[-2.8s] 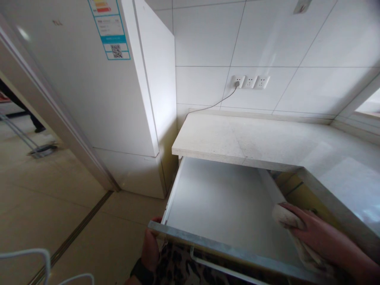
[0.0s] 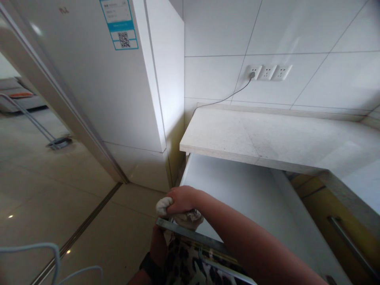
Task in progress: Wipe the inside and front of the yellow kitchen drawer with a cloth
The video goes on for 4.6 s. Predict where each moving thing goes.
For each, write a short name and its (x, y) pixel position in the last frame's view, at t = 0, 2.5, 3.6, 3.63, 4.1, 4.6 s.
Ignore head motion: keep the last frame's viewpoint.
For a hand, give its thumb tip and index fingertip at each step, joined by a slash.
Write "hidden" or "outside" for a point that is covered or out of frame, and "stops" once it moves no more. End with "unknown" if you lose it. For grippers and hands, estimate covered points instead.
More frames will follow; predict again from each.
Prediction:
off-white patterned cloth: (177, 213) (200, 234) (329, 245) (327, 243) (272, 209) (210, 209)
yellow drawer with white interior: (245, 220) (245, 220) hidden hidden (236, 200) (241, 195)
right hand: (168, 212)/(168, 206) (206, 251)/(191, 222) (325, 258)/(332, 234) (324, 256)/(332, 233) (268, 221)/(271, 198) (209, 221)/(196, 215)

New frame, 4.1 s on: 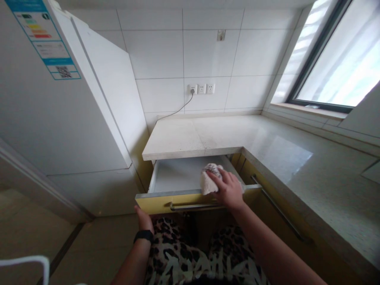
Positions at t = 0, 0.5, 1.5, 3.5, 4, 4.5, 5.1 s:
off-white patterned cloth: (210, 179) (169, 196) (175, 200) (195, 223) (182, 226) (134, 204) (146, 198)
yellow drawer with white interior: (193, 184) (195, 178) hidden (198, 175) (198, 175) (200, 175) (200, 172)
left hand: (137, 205)/(148, 198) (147, 202)/(158, 195) unknown
right hand: (210, 188)/(208, 172) (170, 205)/(158, 204) (173, 208)/(167, 201) (200, 205)/(193, 207) (184, 214)/(183, 202) (203, 194)/(203, 192) (203, 194)/(201, 190)

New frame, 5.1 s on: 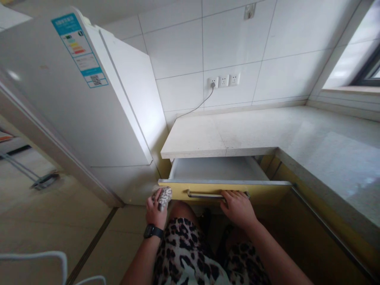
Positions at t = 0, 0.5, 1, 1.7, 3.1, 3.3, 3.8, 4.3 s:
off-white patterned cloth: (163, 197) (181, 193) (197, 196) (223, 200) (238, 181) (246, 178) (198, 185) (259, 184)
yellow drawer with white interior: (220, 176) (218, 173) (216, 172) (213, 171) (215, 174) (215, 175) (216, 175) (214, 178)
left hand: (166, 202)/(162, 190) (183, 201)/(179, 189) unknown
right hand: (223, 201)/(221, 196) (226, 194)/(225, 191) (228, 188)/(226, 187) (225, 213)/(229, 197) (242, 194)/(233, 177) (246, 187)/(239, 171) (200, 191)/(194, 176) (258, 185)/(256, 174)

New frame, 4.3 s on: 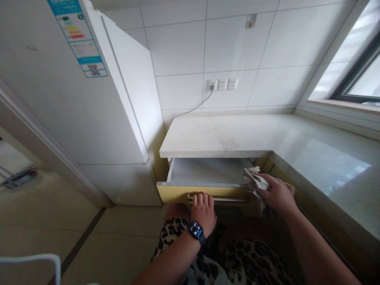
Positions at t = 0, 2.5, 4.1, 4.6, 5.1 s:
off-white patterned cloth: (258, 185) (207, 187) (174, 188) (231, 186) (250, 188)
left hand: (215, 211)/(212, 200) (179, 262)/(193, 272) unknown
right hand: (257, 186)/(255, 175) (209, 194)/(204, 179) (167, 197)/(167, 178) (230, 191)/(226, 175) (249, 194)/(247, 178)

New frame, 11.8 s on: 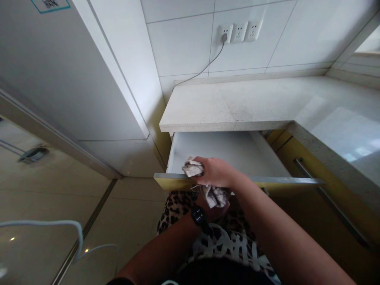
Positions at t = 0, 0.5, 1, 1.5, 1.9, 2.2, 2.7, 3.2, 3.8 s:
off-white patterned cloth: (202, 179) (281, 174) (291, 178) (219, 190) (193, 190) (225, 189) (246, 187) (205, 185) (228, 179)
yellow drawer with white interior: hidden (221, 165) (230, 162) (230, 162) (230, 162) (230, 162) (230, 162) (230, 162) (226, 156)
right hand: (196, 179)/(192, 166) (281, 182)/(278, 160) (289, 188)/(298, 171) (218, 200)/(213, 187) (194, 199)/(190, 186) (225, 199)/(222, 184) (247, 195)/(244, 182) (208, 195)/(204, 180) (228, 187)/(227, 175)

